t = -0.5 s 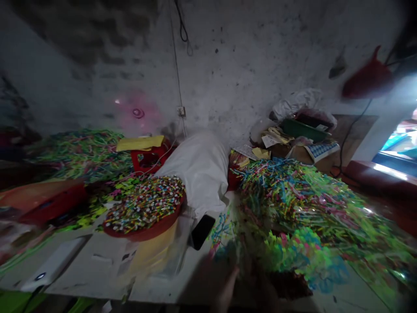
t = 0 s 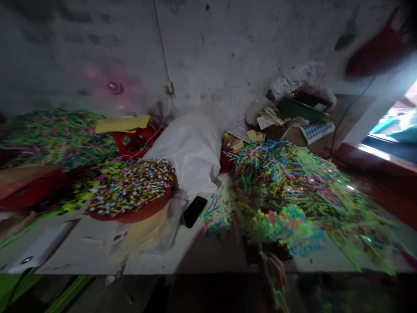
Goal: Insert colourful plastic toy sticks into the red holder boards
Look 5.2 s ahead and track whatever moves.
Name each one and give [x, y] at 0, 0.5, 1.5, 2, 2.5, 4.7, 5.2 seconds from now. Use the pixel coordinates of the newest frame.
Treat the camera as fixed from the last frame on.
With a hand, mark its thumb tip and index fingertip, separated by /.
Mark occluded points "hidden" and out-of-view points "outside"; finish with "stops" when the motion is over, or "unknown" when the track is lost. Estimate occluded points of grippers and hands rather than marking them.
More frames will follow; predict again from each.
pale green toy stick: hidden [311, 269] [295, 241] hidden hidden hidden hidden
pink toy stick: [207, 238] [207, 238] [207, 238] [207, 238] [207, 238] [207, 238] [202, 248]

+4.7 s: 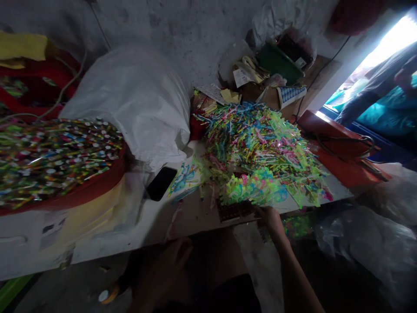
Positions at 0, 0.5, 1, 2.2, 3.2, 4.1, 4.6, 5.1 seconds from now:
pink toy stick: [173, 223] [170, 224] [175, 248] [260, 215] hidden hidden hidden hidden
right hand: [255, 207]/[254, 216] [253, 207]/[255, 221] [204, 244]/[197, 228] [251, 215]/[246, 206] [250, 201]/[247, 208] [250, 200]/[246, 206] [253, 199]/[249, 206] [261, 195]/[257, 195]

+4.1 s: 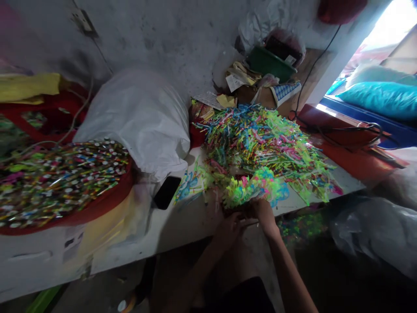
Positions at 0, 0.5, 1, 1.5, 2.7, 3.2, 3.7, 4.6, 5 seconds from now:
red holder board: [247, 209] [250, 211] [257, 207] [252, 203] [246, 208] [250, 206] stops
left hand: [239, 222]/[241, 214] [221, 218]/[224, 214] [260, 193]/[260, 187] [250, 193]/[251, 184] unknown
right hand: [253, 201]/[251, 207] [256, 200]/[252, 207] [263, 195]/[259, 195] [245, 208]/[242, 199] [230, 221]/[232, 210] [239, 204]/[239, 199] [238, 208]/[233, 204] [238, 207]/[238, 204] [236, 209]/[237, 203]

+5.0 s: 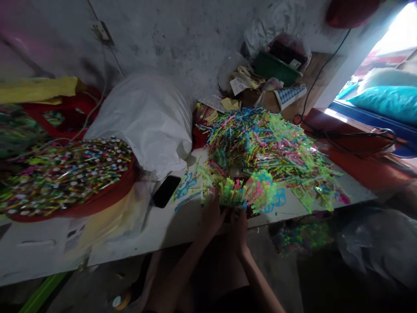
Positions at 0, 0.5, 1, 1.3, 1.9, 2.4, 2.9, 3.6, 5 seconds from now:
yellow-green toy stick: hidden hidden hidden hidden [196, 196] [257, 233] [258, 220] [259, 205] hidden
left hand: [226, 206]/[217, 190] [227, 206]/[218, 190] [227, 207]/[219, 191] [223, 211]/[217, 192] [196, 216]/[194, 217] [230, 231]/[235, 226] [246, 215]/[248, 212] [247, 213]/[246, 212] [171, 212]/[174, 207]
right hand: [234, 211]/[234, 206] [233, 211]/[234, 204] [235, 208]/[232, 208] [235, 210]/[233, 210] [221, 228]/[218, 224] [234, 230]/[231, 227] unknown

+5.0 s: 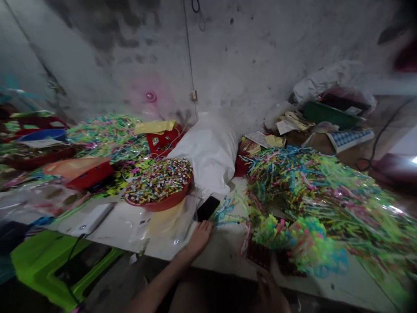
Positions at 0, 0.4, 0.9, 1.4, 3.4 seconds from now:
blue toy stick: [225, 222] [222, 224] [231, 281] [334, 298] hidden
pink toy stick: [246, 240] [246, 240] [246, 240] [246, 240] [228, 241]
left hand: [210, 232]/[213, 228] [207, 229]/[214, 225] [217, 276]/[230, 276] [277, 278]/[282, 272] [218, 244]/[217, 246]
right hand: [260, 279]/[253, 272] [253, 284]/[248, 275] [238, 300]/[230, 276] [301, 277]/[297, 285] [276, 291]/[271, 283]

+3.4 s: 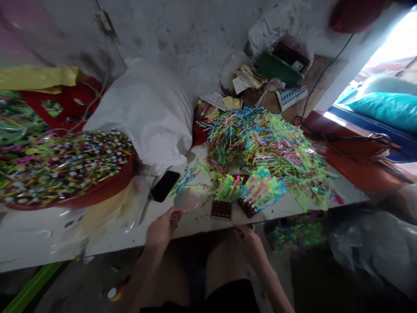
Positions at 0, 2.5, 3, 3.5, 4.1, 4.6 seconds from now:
light green toy stick: hidden hidden hidden hidden [268, 216] [264, 202]
blue toy stick: hidden [184, 179] [177, 194] [171, 203] [174, 219] [176, 218]
left hand: [178, 215]/[178, 217] [176, 195]/[178, 190] [170, 204]/[168, 201] [161, 213]/[158, 212] [162, 233]/[159, 232] [165, 231]/[162, 230]
right hand: [235, 231]/[231, 226] [202, 201]/[201, 197] unknown

